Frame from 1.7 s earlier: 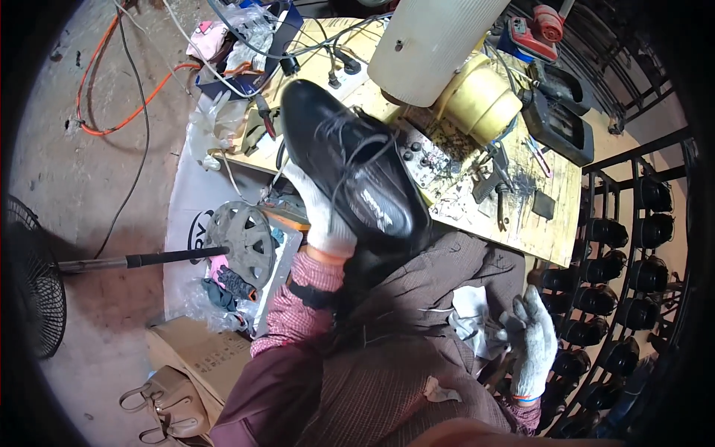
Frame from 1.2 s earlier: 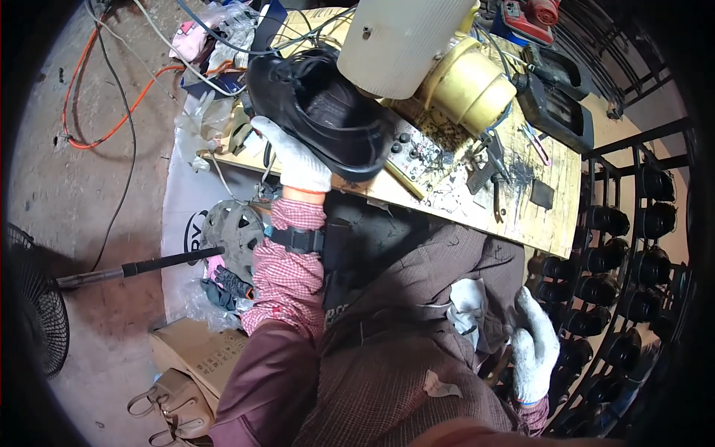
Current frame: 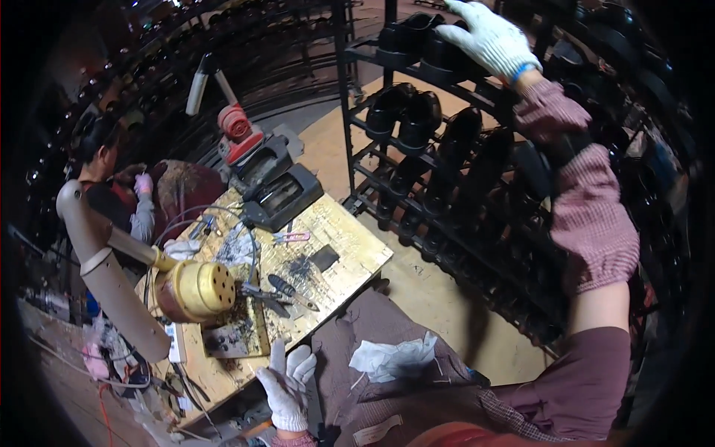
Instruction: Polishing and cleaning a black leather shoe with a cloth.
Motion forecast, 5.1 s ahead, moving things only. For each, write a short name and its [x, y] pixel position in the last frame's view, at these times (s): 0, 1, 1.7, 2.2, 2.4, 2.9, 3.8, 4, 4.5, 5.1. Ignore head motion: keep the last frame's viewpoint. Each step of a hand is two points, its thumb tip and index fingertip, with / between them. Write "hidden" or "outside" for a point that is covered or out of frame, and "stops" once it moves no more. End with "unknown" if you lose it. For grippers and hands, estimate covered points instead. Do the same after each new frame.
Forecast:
black leather lace-up shoe: [449, 54] [209, 373] [220, 355] [258, 393] [237, 403] [187, 361] [261, 402] [212, 391] [183, 363] [228, 398]
white polishing cloth: [391, 358] [388, 360] [382, 360] [295, 324] [344, 404] [390, 361] [373, 378] stops
left hand: [254, 368]/[280, 341] [206, 366]/[219, 343] [189, 376]/[208, 351] [219, 406]/[240, 370] [205, 420]/[210, 384] [163, 385]/[165, 352] [225, 423]/[233, 382] [207, 413]/[220, 373] [164, 396]/[165, 357] [199, 431]/[201, 388]
right hand: [447, 34]/[459, 8] [401, 385]/[362, 362] [389, 380]/[374, 370] [305, 343]/[287, 327] [331, 422]/[321, 414] [387, 383]/[362, 366] [236, 325]/[217, 318] [289, 394]/[275, 390] [348, 306]/[333, 294] [308, 422]/[278, 412]

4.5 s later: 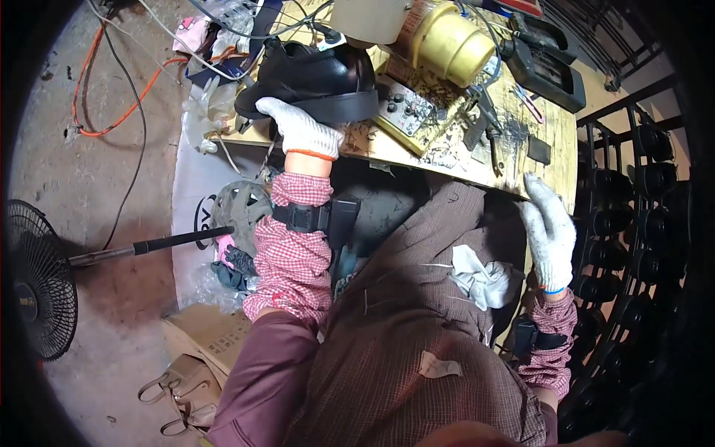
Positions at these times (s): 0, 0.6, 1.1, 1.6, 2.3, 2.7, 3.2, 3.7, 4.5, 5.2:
black leather lace-up shoe: [313, 84] [336, 155] [357, 193] [308, 126] [312, 124] [359, 245] [390, 219] [418, 241] [354, 138] [433, 242]
white polishing cloth: [483, 277] [483, 277] [483, 277] [483, 277] [470, 269] [404, 227] [458, 246] [464, 264] [469, 278] [469, 278]
left hand: [251, 97]/[296, 64] [262, 161]/[314, 120] [290, 186]/[341, 152] [248, 137]/[291, 98] [265, 126]/[310, 91] [359, 220]/[411, 223] [373, 214]/[404, 215] [378, 226]/[417, 233] [310, 121]/[346, 115] [390, 219]/[436, 233]
right hand: [525, 207]/[528, 184] [387, 255]/[376, 218] [407, 193]/[401, 156] [417, 279]/[412, 261] [476, 289]/[469, 259] [394, 244]/[378, 214] [462, 289]/[452, 262] [540, 173]/[538, 150] [542, 176]/[552, 141] [510, 230]/[496, 192]

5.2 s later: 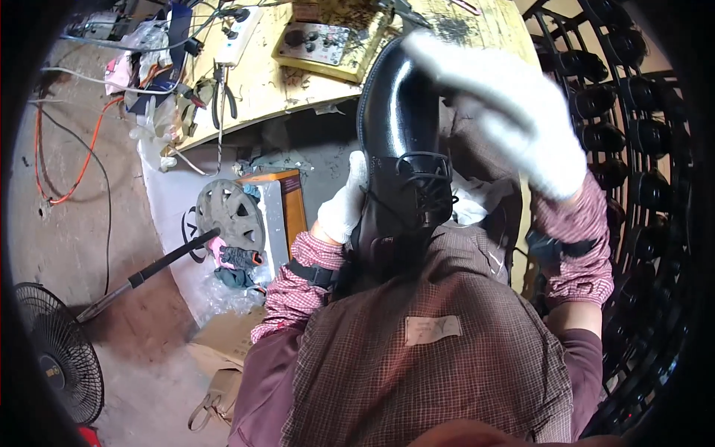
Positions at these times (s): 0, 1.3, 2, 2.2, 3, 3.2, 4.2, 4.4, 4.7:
black leather lace-up shoe: [402, 162] [287, 97] [253, 73] [273, 77] [233, 62] [237, 79] [241, 82] [242, 64] [249, 102]
left hand: [347, 153]/[403, 153] [297, 98]/[328, 90] [235, 70]/[279, 39] [250, 79]/[300, 41] [177, 79]/[205, 52] [181, 106]/[214, 65] [187, 122]/[227, 73] [186, 105]/[229, 62] [203, 119]/[226, 80]
right hand: [468, 109]/[430, 72] [495, 120]/[492, 81] [505, 151]/[504, 107] [494, 181]/[483, 132] [500, 171]/[496, 130] [473, 141]/[467, 82] [456, 178]/[448, 144] [488, 159]/[482, 126] [456, 168]/[439, 129]

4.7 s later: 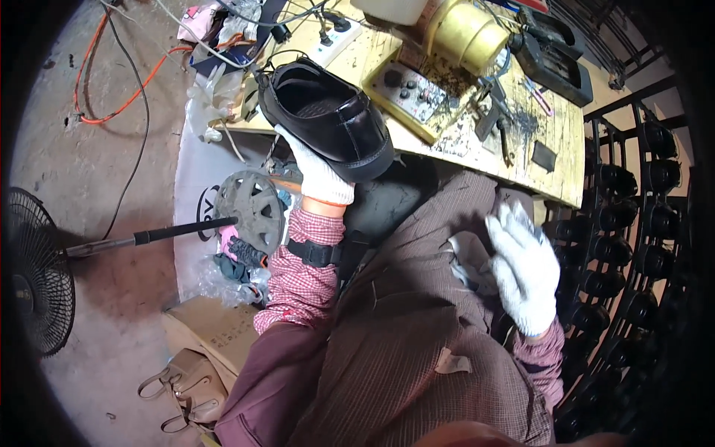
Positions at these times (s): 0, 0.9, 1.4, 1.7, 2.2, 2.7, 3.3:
black leather lace-up shoe: [324, 117] [601, 183] hidden hidden hidden hidden hidden
black leather lace-up shoe: hidden hidden hidden hidden [425, 195] [384, 92] [409, 223]
white polishing cloth: [471, 263] [471, 263] [471, 263] [471, 263] [471, 263] [471, 263] [506, 199]
left hand: [277, 116]/[314, 88] [511, 159]/[535, 139] [423, 167]/[433, 168] [472, 176]/[485, 164] [356, 176]/[425, 163] [319, 75]/[361, 67] [361, 179]/[430, 188]
right hand: [494, 257]/[494, 221] [556, 332]/[586, 308] unknown

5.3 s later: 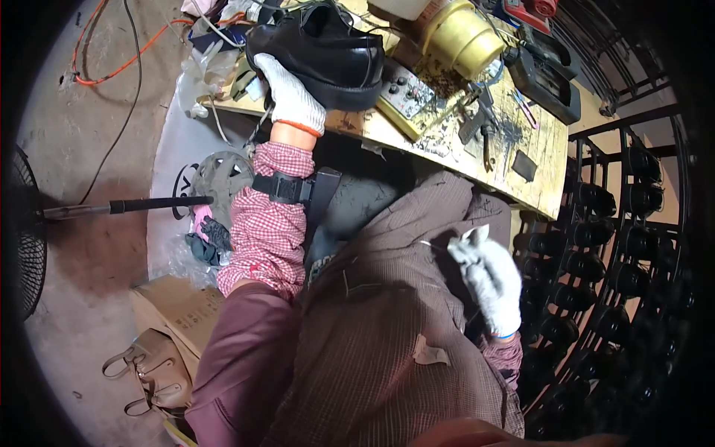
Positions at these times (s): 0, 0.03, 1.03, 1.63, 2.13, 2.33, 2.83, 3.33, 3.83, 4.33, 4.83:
black leather lace-up shoe: [318, 56] [318, 58] [345, 131] [330, 50] [385, 154] [387, 194] [379, 177] [337, 55] [363, 166] [389, 215] [408, 230]
white polishing cloth: [469, 244] [474, 244] [386, 241] [446, 271] hidden hidden hidden [449, 263] [436, 193] [428, 216] [441, 226]
left hand: [254, 50]/[290, 31] [255, 54]/[294, 34] [275, 115]/[311, 91] [260, 68]/[312, 35] [290, 133]/[354, 102] [298, 159]/[363, 137] [317, 139]/[355, 131] [296, 62]/[318, 44] [334, 159]/[378, 177] [351, 197]/[398, 224] [343, 238]/[390, 235]
right hand: [470, 271]/[475, 245] [475, 268]/[480, 240] [395, 239]/[380, 222] [440, 288]/[437, 268] [414, 231]/[445, 150] [422, 230]/[400, 169] [411, 202]/[393, 147] [465, 277]/[482, 236] [457, 249]/[457, 218] [457, 241]/[445, 215] [519, 183]/[519, 164]

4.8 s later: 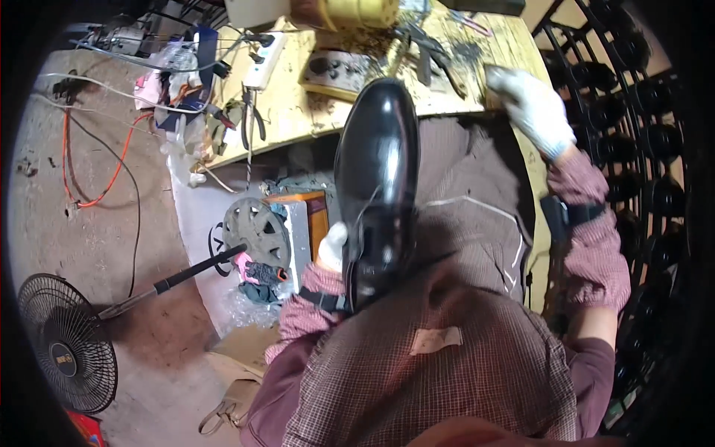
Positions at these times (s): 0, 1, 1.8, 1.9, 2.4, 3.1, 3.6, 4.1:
black leather lace-up shoe: [378, 190] [272, 132] [299, 92] [283, 90] [567, 88] hidden hidden hidden
black leather lace-up shoe: hidden hidden hidden hidden hidden hidden [648, 82] [352, 150]
white polishing cloth: [434, 171] [469, 174] stops
left hand: [350, 226]/[396, 204] [308, 159]/[325, 167] [262, 123]/[294, 108] [261, 122]/[293, 108] [383, 115]/[424, 95] [399, 100]/[411, 92] [440, 125]/[483, 106] [298, 168]/[351, 132]
right hand: [494, 94]/[483, 75] [480, 239]/[462, 210] [504, 199]/[501, 168] [490, 206]/[484, 176] [493, 244]/[494, 200] unknown

